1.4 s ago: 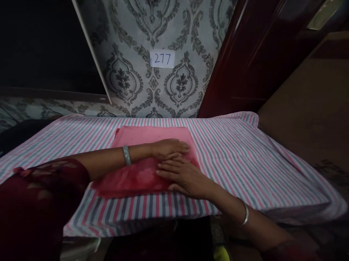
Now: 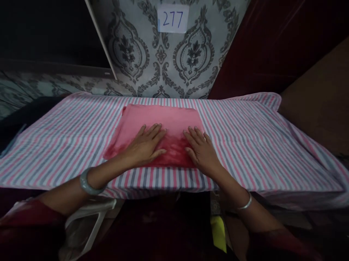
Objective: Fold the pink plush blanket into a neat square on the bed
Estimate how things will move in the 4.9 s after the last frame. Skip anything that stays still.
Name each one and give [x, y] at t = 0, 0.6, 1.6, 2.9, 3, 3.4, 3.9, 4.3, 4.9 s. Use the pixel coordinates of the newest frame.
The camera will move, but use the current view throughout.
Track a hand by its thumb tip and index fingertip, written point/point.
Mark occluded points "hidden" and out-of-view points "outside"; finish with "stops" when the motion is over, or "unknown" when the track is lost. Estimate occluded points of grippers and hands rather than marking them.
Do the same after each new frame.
pink plush blanket: [159, 133] [159, 133] [158, 134] hidden hidden [169, 148] [168, 148] [156, 133] [155, 139]
left hand: [166, 150]/[166, 131] [150, 155]/[148, 137] [111, 156]/[121, 140] unknown
right hand: [186, 148]/[183, 133] [185, 152]/[182, 138] [204, 156]/[199, 141] [192, 149]/[164, 149] [215, 142]/[185, 132] [209, 151]/[204, 146] [200, 149]/[197, 143] [197, 128]/[194, 126] [188, 143]/[194, 129]

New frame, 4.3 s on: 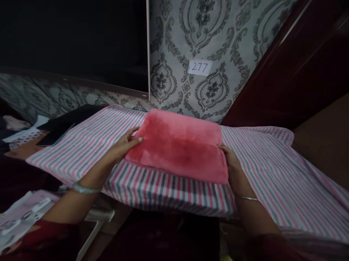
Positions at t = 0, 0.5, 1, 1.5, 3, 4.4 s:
pink plush blanket: [179, 145] [176, 150] [173, 152] [174, 155] [176, 150] [174, 148]
left hand: [145, 138]/[141, 128] [146, 152]/[140, 139] [144, 139]/[142, 137] [153, 126]/[149, 127] [150, 135]/[149, 126] [157, 156]/[157, 143]
right hand: [215, 146]/[212, 145] [207, 158]/[211, 147] [208, 149]/[209, 145] [203, 137]/[204, 138] [204, 144]/[208, 136] [189, 164]/[193, 151]

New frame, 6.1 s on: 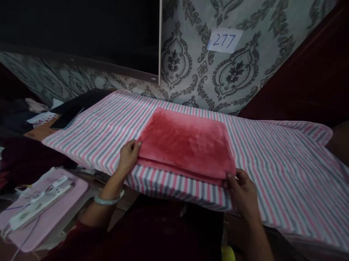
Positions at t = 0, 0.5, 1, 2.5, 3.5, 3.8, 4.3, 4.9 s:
left hand: [140, 143]/[138, 150] [153, 119]/[150, 128] [159, 111]/[159, 109] [139, 153]/[137, 140] [143, 150]/[141, 143] [144, 151]/[141, 150] [142, 151]/[137, 152] [137, 137]/[136, 132]
right hand: [225, 172]/[226, 174] [224, 147]/[224, 140] [215, 128]/[218, 121] [226, 179]/[233, 166] [224, 181]/[231, 165] [222, 179]/[224, 167] [226, 175]/[226, 179] [241, 167]/[242, 156]

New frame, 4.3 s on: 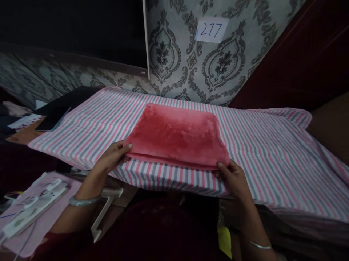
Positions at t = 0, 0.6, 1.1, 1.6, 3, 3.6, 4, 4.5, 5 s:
left hand: [135, 146]/[130, 149] [129, 132]/[128, 128] [160, 141]/[156, 126] [177, 147]/[177, 130] [200, 172]/[206, 156] [177, 171]/[183, 153] [176, 171]/[183, 153] [163, 156]/[163, 140] [159, 162]/[160, 144]
right hand: [217, 162]/[218, 166] [230, 152]/[231, 143] [193, 149]/[200, 136] [189, 136]/[187, 125] [185, 120]/[181, 112] [160, 130]/[155, 120] [162, 115]/[162, 110] [154, 118]/[150, 109] [144, 116]/[141, 112]

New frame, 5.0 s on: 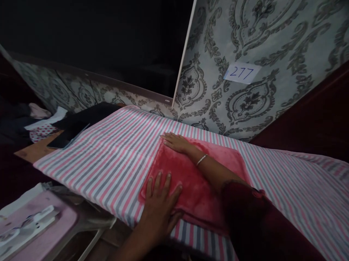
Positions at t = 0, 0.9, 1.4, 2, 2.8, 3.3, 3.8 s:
left hand: [177, 207]/[182, 185] [203, 189]/[211, 177] [225, 161]/[226, 151] [243, 164]/[245, 157] [246, 168]/[247, 160] [229, 166]/[232, 160] [208, 166]/[212, 154]
right hand: [163, 143]/[160, 136] [202, 212]/[194, 186] [198, 210]/[190, 187] [214, 210]/[206, 186] [214, 212]/[209, 189] [219, 211]/[209, 191] [197, 211]/[189, 192]

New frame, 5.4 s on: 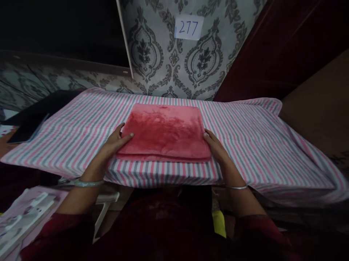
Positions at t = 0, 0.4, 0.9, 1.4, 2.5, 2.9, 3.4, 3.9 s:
right hand: [203, 133]/[202, 129] [204, 139]/[206, 131] [198, 154]/[193, 139] [187, 155]/[172, 143] [176, 118]/[181, 111] [185, 119]/[191, 110] [195, 135]/[200, 128] [179, 147]/[189, 125]

